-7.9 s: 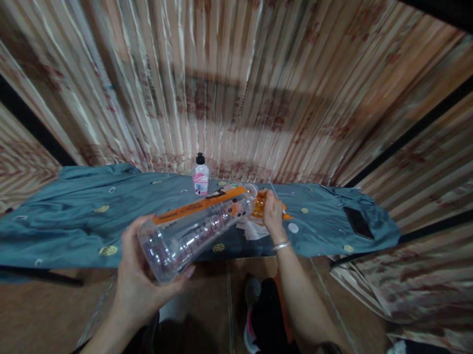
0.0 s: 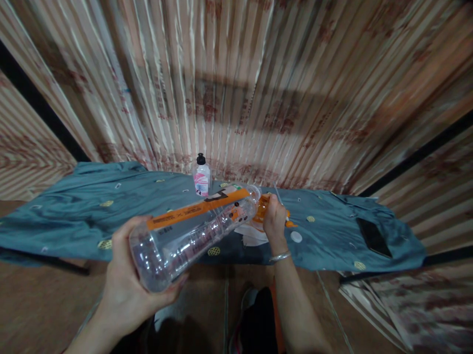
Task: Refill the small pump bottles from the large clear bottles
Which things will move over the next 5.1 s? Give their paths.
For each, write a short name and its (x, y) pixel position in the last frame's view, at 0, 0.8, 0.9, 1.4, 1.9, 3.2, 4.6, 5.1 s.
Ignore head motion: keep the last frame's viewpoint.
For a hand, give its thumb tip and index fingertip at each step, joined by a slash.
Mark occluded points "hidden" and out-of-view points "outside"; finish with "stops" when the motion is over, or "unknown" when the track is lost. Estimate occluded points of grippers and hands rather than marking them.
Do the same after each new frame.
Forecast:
left hand: (185, 266)/(148, 212) (184, 266)/(149, 217) (182, 266)/(147, 218) (182, 268)/(145, 221) (183, 267)/(145, 219) (184, 268)/(146, 222) (188, 267)/(151, 222) (187, 264)/(152, 219)

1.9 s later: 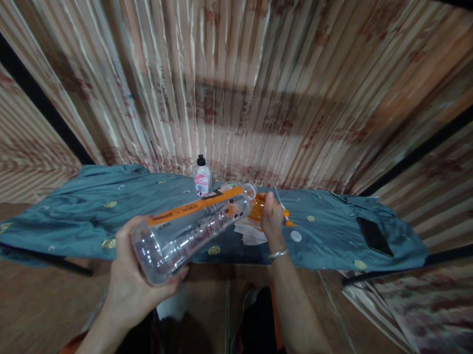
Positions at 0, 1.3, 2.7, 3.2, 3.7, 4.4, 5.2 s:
large clear bottle with orange label: (192, 231) (193, 229) (197, 230) (197, 227) (194, 221) stops
left hand: (184, 262)/(148, 216) (184, 263)/(149, 218) (189, 262)/(153, 219) (188, 259)/(154, 216) (185, 253)/(154, 210) (185, 247)/(155, 203) (185, 250)/(155, 205)

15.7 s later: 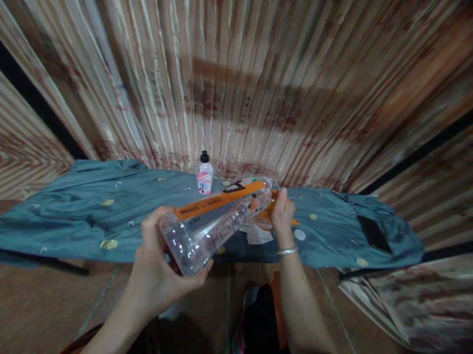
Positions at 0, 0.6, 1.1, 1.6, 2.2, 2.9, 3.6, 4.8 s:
large clear bottle with orange label: (214, 222) (214, 222) (222, 220) (226, 216) (231, 211) (200, 191) (166, 184) (179, 192)
small orange translucent bottle: (267, 210) (267, 210) (271, 210) (272, 209) (270, 208) (270, 206) (276, 207) (270, 201)
left hand: (206, 256)/(175, 209) (205, 255)/(174, 208) (212, 254)/(180, 210) (215, 247)/(189, 213) (223, 246)/(207, 221) (193, 225)/(193, 210) (186, 219)/(180, 205) (182, 208)/(176, 205)
right hand: (284, 189)/(271, 205) (284, 188)/(270, 204) (288, 189)/(274, 205) (291, 190)/(279, 205) (283, 191)/(273, 195) (273, 194)/(276, 191) (278, 196)/(288, 189) (264, 199)/(277, 186)

